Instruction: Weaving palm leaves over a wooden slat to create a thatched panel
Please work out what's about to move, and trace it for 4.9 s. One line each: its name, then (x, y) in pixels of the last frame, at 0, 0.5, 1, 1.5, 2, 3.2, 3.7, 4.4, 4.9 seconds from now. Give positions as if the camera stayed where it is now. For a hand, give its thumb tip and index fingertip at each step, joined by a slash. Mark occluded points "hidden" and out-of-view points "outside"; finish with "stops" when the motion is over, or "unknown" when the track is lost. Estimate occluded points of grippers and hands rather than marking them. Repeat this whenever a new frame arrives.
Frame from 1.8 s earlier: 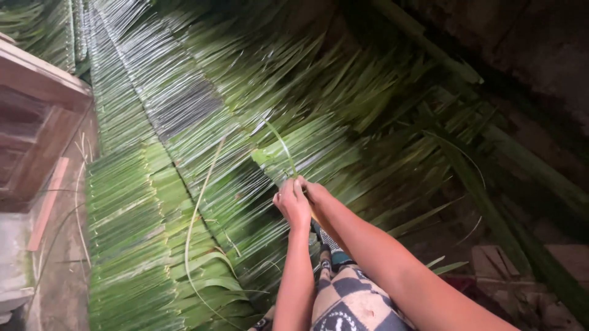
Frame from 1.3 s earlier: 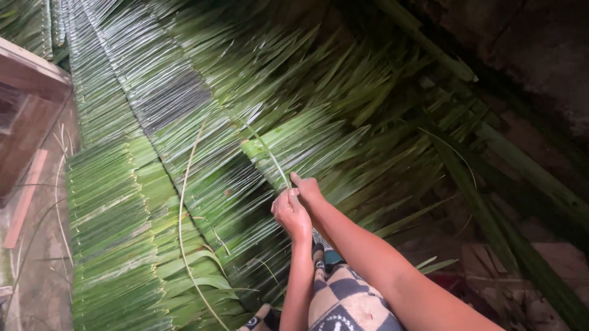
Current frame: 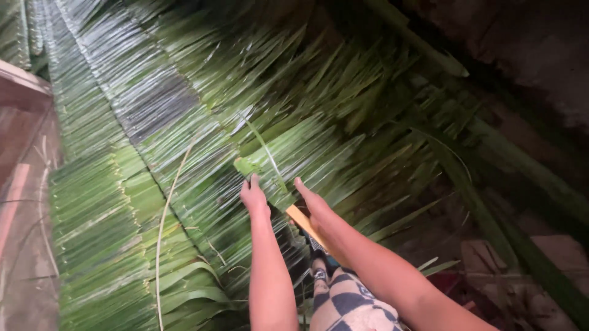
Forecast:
wooden slat with woven leaf panel: (290, 208) (291, 207) (291, 207) (286, 201) (286, 200) (291, 239) (291, 239) (291, 239) (295, 207)
long thin binding strip: (253, 131) (253, 131) (238, 144) (243, 150) (241, 152) hidden hidden (565, 271) (276, 38)
left hand: (255, 173)/(252, 173) (267, 198)/(259, 190) (281, 189)/(279, 194) (286, 196)/(293, 204) (287, 200)/(295, 205) unknown
right hand: (294, 180)/(289, 199) (292, 184)/(290, 198) (287, 181)/(288, 196) (287, 192)/(297, 200) (287, 188)/(299, 197) outside unknown

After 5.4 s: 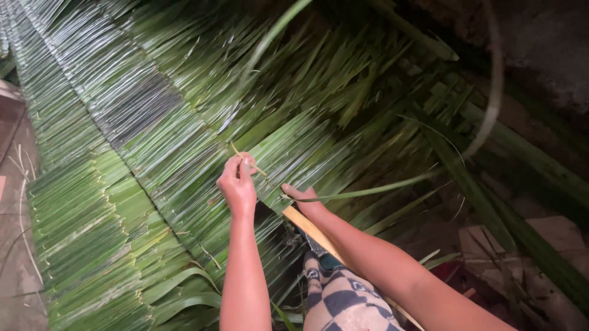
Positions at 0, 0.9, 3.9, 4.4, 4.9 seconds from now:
wooden slat with woven leaf panel: (288, 211) (287, 212) (337, 247) stops
long thin binding strip: (299, 7) (458, 30) (444, 55) stops
long green palm leaf: hidden hidden (513, 201) (519, 222) outside
left hand: (245, 161)/(249, 156) (262, 170)/(264, 167) unknown
right hand: (292, 190)/(298, 186) (284, 191)/(289, 186) (577, 254)/outside outside outside

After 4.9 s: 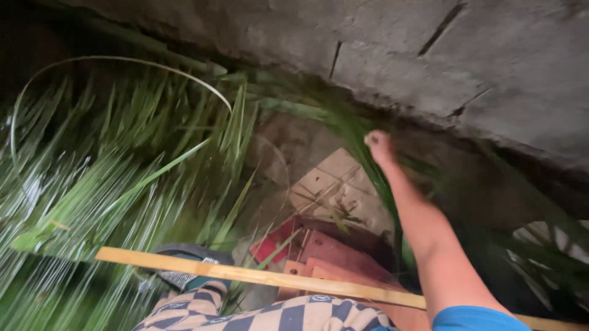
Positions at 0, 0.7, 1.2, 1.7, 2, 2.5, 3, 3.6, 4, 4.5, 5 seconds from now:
long green palm leaf: (359, 143) outside outside outside hidden outside (46, 314) (26, 254) outside outside (57, 262)
long green palm leaf: (366, 158) outside outside outside outside outside (85, 291) (129, 279) (129, 279) (104, 288) (85, 264)
right hand: (367, 140)/(366, 141) (241, 233)/(234, 226) (340, 159)/(341, 147) (66, 283)/(56, 286) outside outside (78, 312)/(27, 309) (40, 254)/(54, 250) (216, 242)/(214, 230) (104, 250)/(106, 241) (78, 244)/(78, 228)

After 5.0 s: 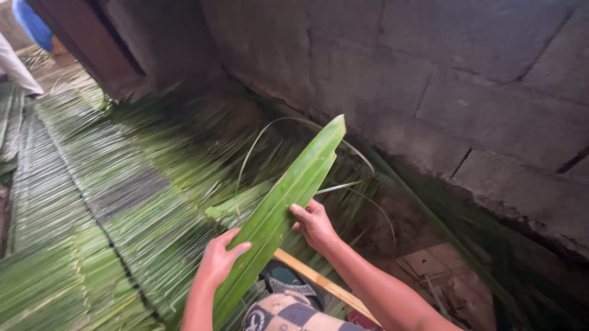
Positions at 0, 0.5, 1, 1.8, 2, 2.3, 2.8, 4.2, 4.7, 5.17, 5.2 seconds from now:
long green palm leaf: (271, 216) (274, 216) (280, 232) (265, 250) (264, 246) (262, 249) (255, 257) (254, 260) (241, 269) (259, 243) (257, 243)
long green palm leaf: (283, 225) (285, 223) (291, 240) (272, 256) (271, 252) (269, 255) (263, 262) (262, 265) (246, 272) (265, 247) (264, 246)
left hand: (249, 245)/(238, 229) (246, 252)/(232, 237) (261, 260)/(254, 253) (257, 252)/(247, 248) (256, 251)/(245, 247) (255, 255)/(243, 251) (252, 259)/(242, 255) (248, 259)/(237, 255) (271, 252)/(254, 244) (266, 241)/(246, 255) (267, 239)/(250, 252)
right hand: (291, 208)/(290, 201) (299, 203)/(298, 196) (311, 207)/(314, 207) (296, 218)/(300, 220) (296, 217)/(298, 219) (289, 217)/(290, 224) (273, 243)/(276, 244) (278, 247)/(279, 254) (274, 246)/(278, 249) (268, 241)/(272, 244) (268, 241)/(271, 245)

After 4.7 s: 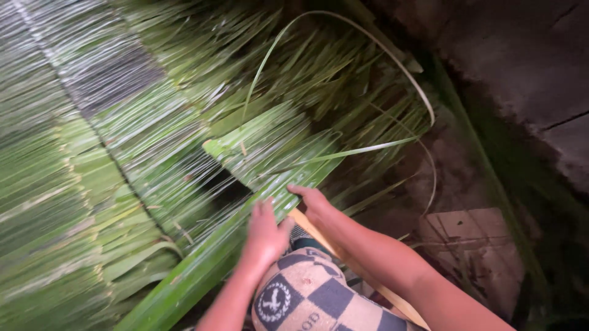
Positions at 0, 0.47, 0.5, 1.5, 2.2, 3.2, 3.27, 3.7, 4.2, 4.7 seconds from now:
wooden slat with woven leaf panel: (296, 215) (294, 215) (293, 214) (301, 216) (305, 224) (302, 224) (302, 224) (300, 229) (307, 236) (306, 236)
long green palm leaf: (250, 216) (275, 191) (272, 191) (335, 150) (314, 175) (303, 174) (302, 173) (303, 186) (311, 190) (321, 185)
long green palm leaf: (256, 221) (283, 197) (281, 196) (341, 161) (318, 183) (309, 180) (308, 180) (308, 194) (315, 197) (325, 192)
left hand: (291, 218)/(269, 198) (286, 200)/(258, 207) (288, 198)/(263, 204) (292, 186)/(281, 185) (280, 191)/(284, 195) (276, 190)/(280, 196) (275, 190)/(279, 194) (274, 197)/(277, 200) (281, 208)/(285, 222) (275, 201)/(280, 213)
right hand: (292, 187)/(295, 188) (287, 187)/(290, 188) (286, 188)/(289, 189) (435, 134)/(402, 133) (306, 179)/(310, 185) (300, 188)/(304, 190) (299, 186)/(303, 187) (308, 180)/(312, 181) (315, 185)/(315, 191) (317, 191)/(320, 195)

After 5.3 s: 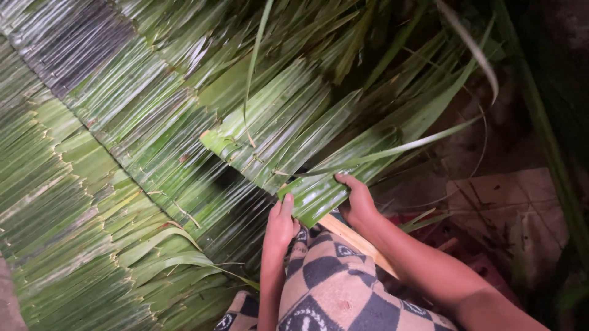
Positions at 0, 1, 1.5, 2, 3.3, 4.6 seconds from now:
wooden slat with woven leaf panel: (327, 221) (324, 220) (323, 221) (313, 217) (320, 213) (299, 206)
long green palm leaf: (342, 166) (335, 165) (338, 171) (328, 172) (333, 169) (304, 147)
long green palm leaf: (347, 174) (340, 174) (343, 179) (332, 180) (337, 177) (314, 154)
left hand: (287, 194)/(298, 208) (291, 196)/(297, 203) (293, 189)/(302, 198) (280, 191)/(279, 199) (285, 202)/(295, 216) (248, 166)/(235, 171)
right hand: (337, 175)/(342, 174) (332, 166)/(333, 170) (332, 175)/(339, 175) (326, 174)/(331, 173) (331, 169)/(334, 172) (296, 154)/(303, 159)

